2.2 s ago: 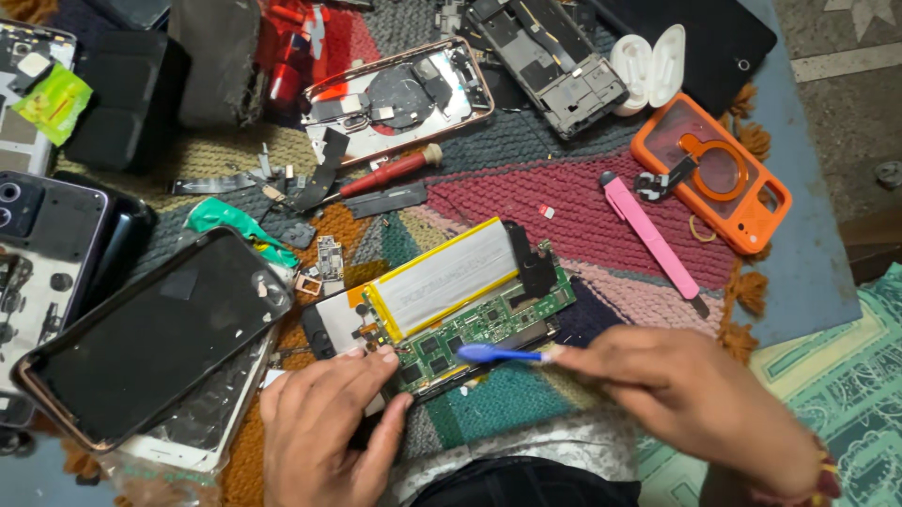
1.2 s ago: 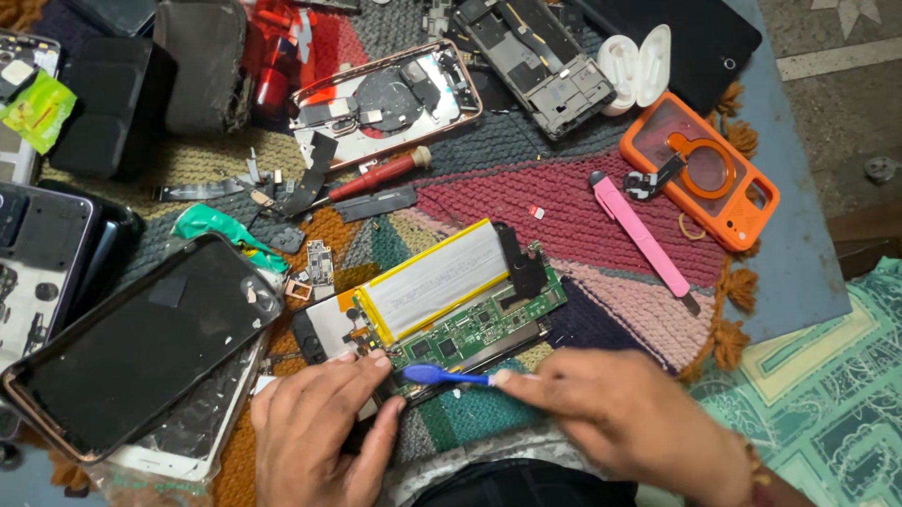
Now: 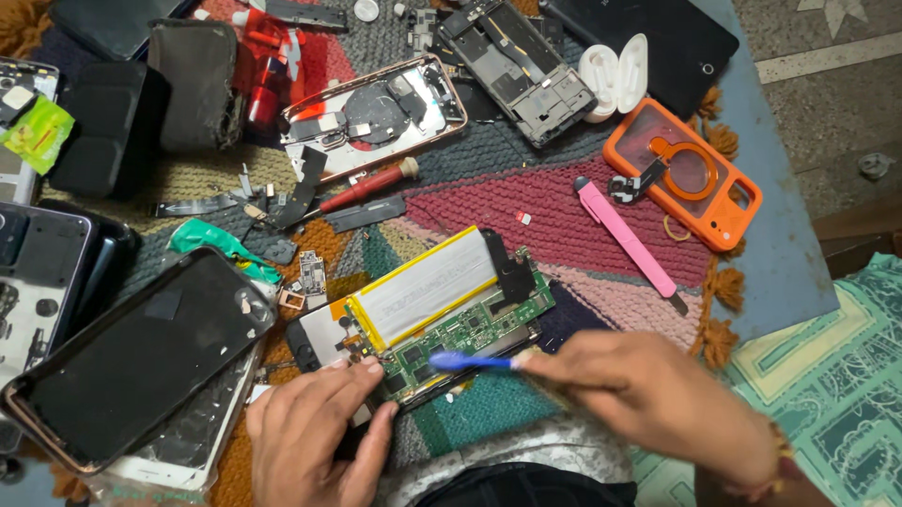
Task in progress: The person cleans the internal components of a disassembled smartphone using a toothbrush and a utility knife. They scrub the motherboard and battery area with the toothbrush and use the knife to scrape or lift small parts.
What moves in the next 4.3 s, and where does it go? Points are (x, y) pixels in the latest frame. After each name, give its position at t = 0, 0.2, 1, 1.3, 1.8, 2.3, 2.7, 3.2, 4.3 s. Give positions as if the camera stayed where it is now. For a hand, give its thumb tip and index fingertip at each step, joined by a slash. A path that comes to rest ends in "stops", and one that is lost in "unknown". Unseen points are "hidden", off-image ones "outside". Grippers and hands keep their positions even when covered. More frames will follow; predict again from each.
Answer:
blue and pink toothbrush: (513, 363) (522, 349) (505, 361) (517, 343) (499, 377) (529, 347) (542, 334) (522, 349) (525, 260)
left hand: (390, 412)/(373, 370) (391, 413)/(374, 371) (388, 412)/(372, 368) (389, 414)/(373, 370) (388, 414)/(374, 370) (388, 412)/(375, 370) (389, 415)/(376, 372) (388, 415)/(376, 368) (427, 401)/(419, 356)
right hand: (569, 393)/(523, 359) (586, 384)/(532, 349) (568, 384)/(520, 353) (576, 375)/(522, 338) (566, 402)/(515, 373) (575, 380)/(527, 345) (578, 367)/(539, 330) (584, 377)/(538, 345) (515, 313)/(525, 241)

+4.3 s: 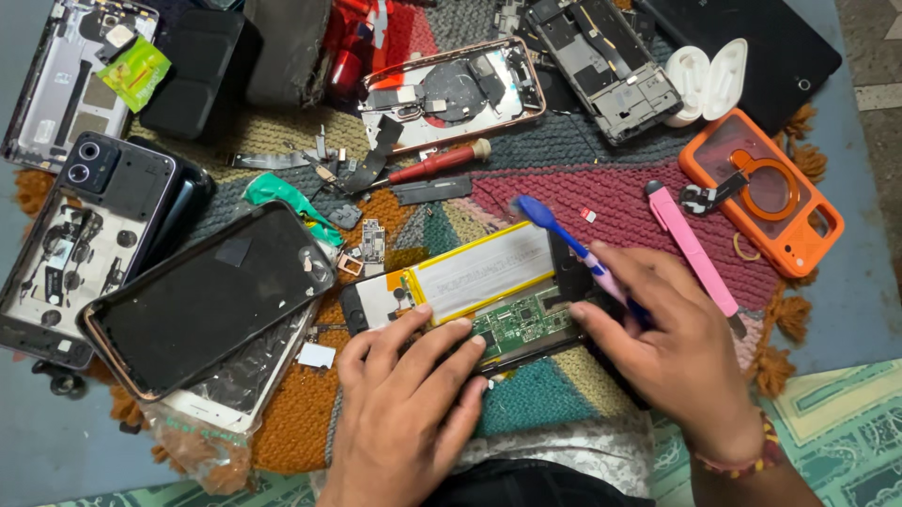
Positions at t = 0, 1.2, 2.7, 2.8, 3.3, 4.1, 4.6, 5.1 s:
blue and pink toothbrush: (593, 263) (658, 281) (576, 360) (595, 341) (612, 333) (593, 354) (579, 366) (599, 334)
right hand: (575, 315)/(596, 244) (674, 328)/(675, 268) (641, 414)/(586, 351) (636, 400)/(607, 342) (660, 388)/(621, 332) (652, 404)/(598, 343) (642, 412)/(593, 356) (632, 377)/(603, 329)

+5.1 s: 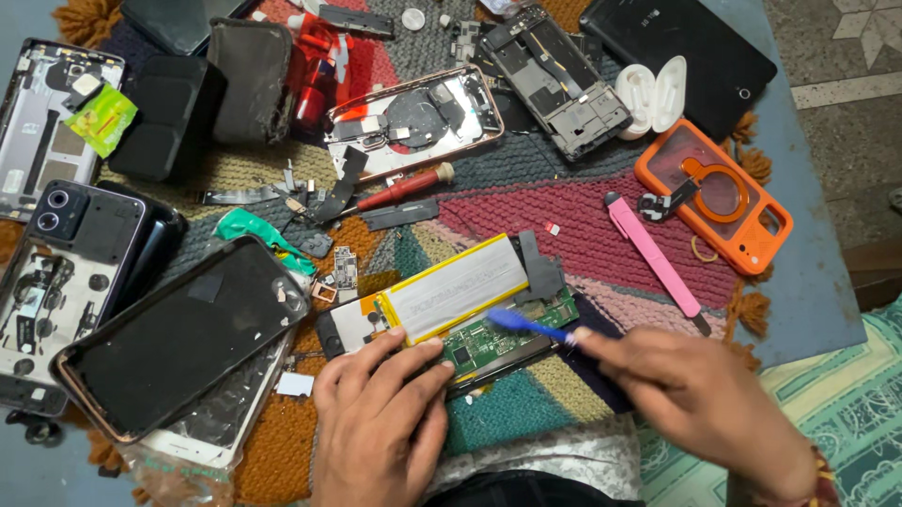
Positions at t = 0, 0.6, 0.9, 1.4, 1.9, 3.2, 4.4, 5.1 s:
blue and pink toothbrush: (569, 338) (554, 348) (560, 337) (547, 336) (584, 319) (582, 328) (585, 332) (589, 332)
right hand: (604, 377)/(572, 332) (619, 378)/(571, 344) (627, 370)/(569, 331) (610, 360)/(559, 325) (624, 349)/(577, 313) (629, 358)/(588, 326) (627, 361)/(579, 329) (631, 365)/(581, 331)

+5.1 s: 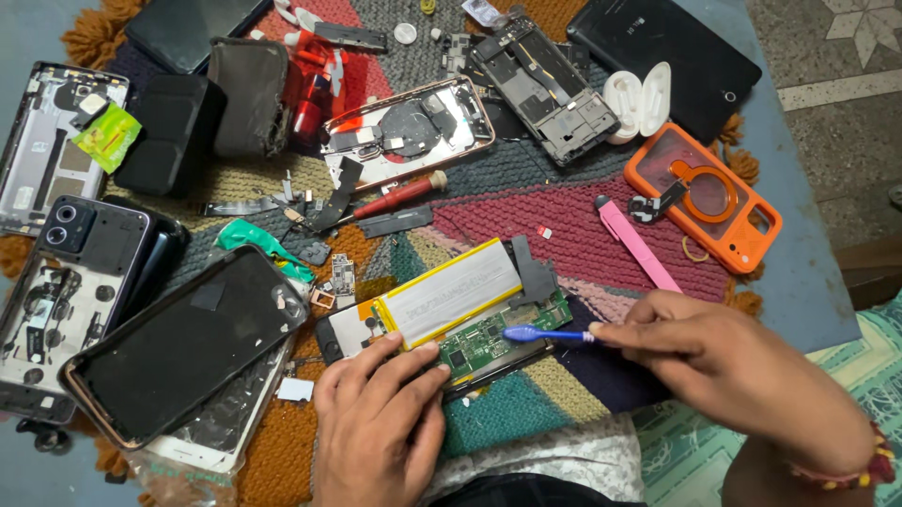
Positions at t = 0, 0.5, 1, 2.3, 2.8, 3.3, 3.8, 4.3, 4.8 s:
blue and pink toothbrush: (586, 335) (577, 326) (548, 337) (587, 328) (573, 325) (548, 343) (566, 338) (596, 316) (590, 330)
right hand: (629, 367)/(578, 334) (620, 356)/(576, 324) (620, 367)/(561, 329) (626, 359)/(579, 329) (613, 355)/(565, 325) (622, 366)/(566, 336) (615, 363)/(561, 336) (642, 351)/(594, 316) (655, 359)/(605, 322)

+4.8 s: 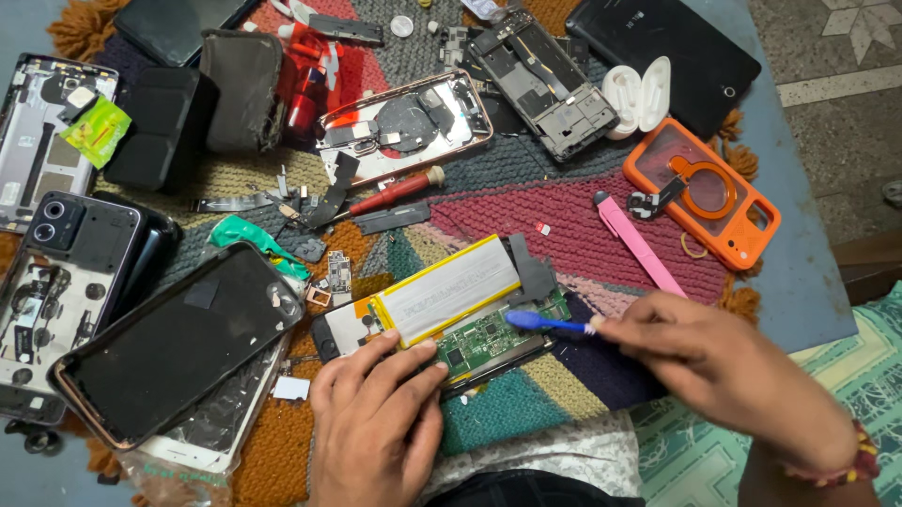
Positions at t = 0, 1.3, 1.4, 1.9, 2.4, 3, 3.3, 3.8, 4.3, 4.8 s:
blue and pink toothbrush: (588, 328) (622, 311) (599, 342) (573, 344) (628, 323) (572, 335) (587, 316) (559, 330) (570, 327) (593, 312)
right hand: (653, 357)/(603, 320) (661, 344)/(630, 312) (650, 370)/(612, 339) (628, 373)/(584, 334) (672, 358)/(617, 315) (650, 355)/(595, 324) (650, 337)/(593, 308) (631, 347)/(569, 320) (626, 341)/(574, 318) (644, 335)/(587, 301)

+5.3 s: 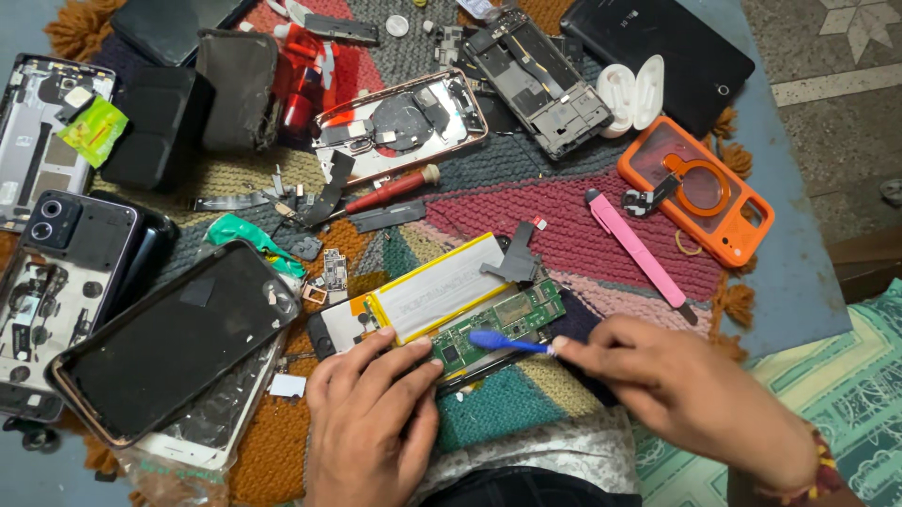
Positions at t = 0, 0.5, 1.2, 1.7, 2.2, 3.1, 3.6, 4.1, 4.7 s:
blue and pink toothbrush: (551, 349) (562, 331) (561, 343) (544, 340) (547, 328) (525, 367) (477, 357) (488, 362) (530, 340)
left hand: (430, 403)/(435, 366) (431, 404)/(436, 367) (430, 402)/(434, 365) (428, 404)/(433, 366) (427, 405)/(431, 367) (429, 406)/(430, 369) (425, 409)/(423, 385) (425, 406)/(422, 387) (425, 410)/(428, 380)
right hand: (614, 377)/(554, 338) (628, 371)/(567, 327) (627, 375)/(564, 332) (610, 374)/(545, 324) (606, 368)/(552, 322) (547, 393)/(519, 350) (497, 377)/(466, 326) (501, 373)/(473, 337) (534, 374)/(515, 307)

